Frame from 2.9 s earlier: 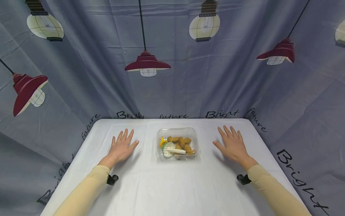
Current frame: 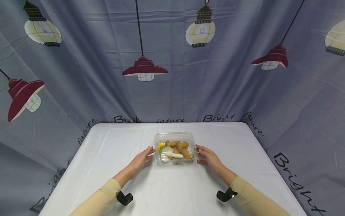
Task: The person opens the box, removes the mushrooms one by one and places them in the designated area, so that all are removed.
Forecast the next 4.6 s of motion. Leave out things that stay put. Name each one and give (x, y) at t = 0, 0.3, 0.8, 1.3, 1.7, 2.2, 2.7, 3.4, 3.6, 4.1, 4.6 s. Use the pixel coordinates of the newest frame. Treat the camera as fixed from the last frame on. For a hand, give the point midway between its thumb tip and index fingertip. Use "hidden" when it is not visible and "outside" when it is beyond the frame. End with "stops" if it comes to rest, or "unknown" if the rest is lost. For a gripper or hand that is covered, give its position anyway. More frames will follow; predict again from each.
left hand: (155, 148) (155, 148) (157, 153) (158, 155) (157, 155) (158, 156) (157, 154) (158, 155) (158, 155) (155, 152) (156, 150)
right hand: (201, 148) (201, 150) (198, 152) (199, 154) (200, 153) (198, 154) (197, 154) stops

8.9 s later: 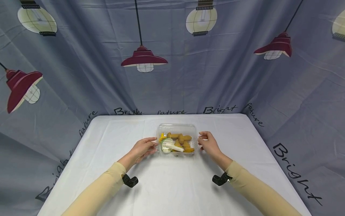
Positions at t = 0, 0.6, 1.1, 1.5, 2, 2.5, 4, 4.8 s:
right hand: (202, 137) (201, 137) (200, 133) (200, 131) (200, 127) (200, 124) (198, 118) (199, 117)

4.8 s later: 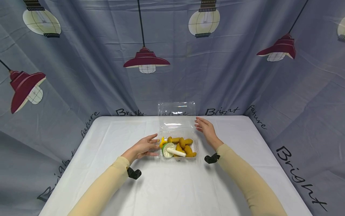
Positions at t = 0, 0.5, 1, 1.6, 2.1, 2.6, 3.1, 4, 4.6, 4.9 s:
right hand: (201, 119) (202, 120) (203, 122) (203, 123) (203, 123) (204, 123) (206, 121) (185, 133) (178, 147) (176, 148)

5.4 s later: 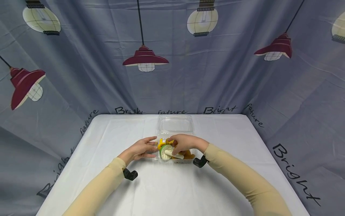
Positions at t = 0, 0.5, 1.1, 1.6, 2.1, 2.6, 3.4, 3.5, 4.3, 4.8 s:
green-capped mushroom with white stem: (169, 153) (169, 153) (169, 153) (169, 146) (172, 134) (186, 122) (211, 114) (212, 115) (211, 123) (210, 126)
right hand: (173, 149) (172, 150) (173, 150) (174, 143) (178, 134) (192, 122) (217, 115) (218, 115) (217, 124) (216, 126)

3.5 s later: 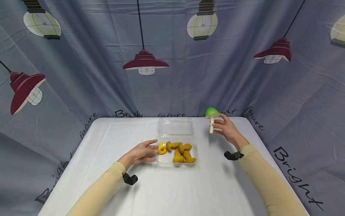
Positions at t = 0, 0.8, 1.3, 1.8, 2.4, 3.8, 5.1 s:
green-capped mushroom with white stem: (212, 118) (211, 126) (210, 128) (210, 130) (210, 131) (211, 131) (208, 132)
right hand: (218, 118) (218, 127) (216, 129) (216, 130) (217, 132) stops

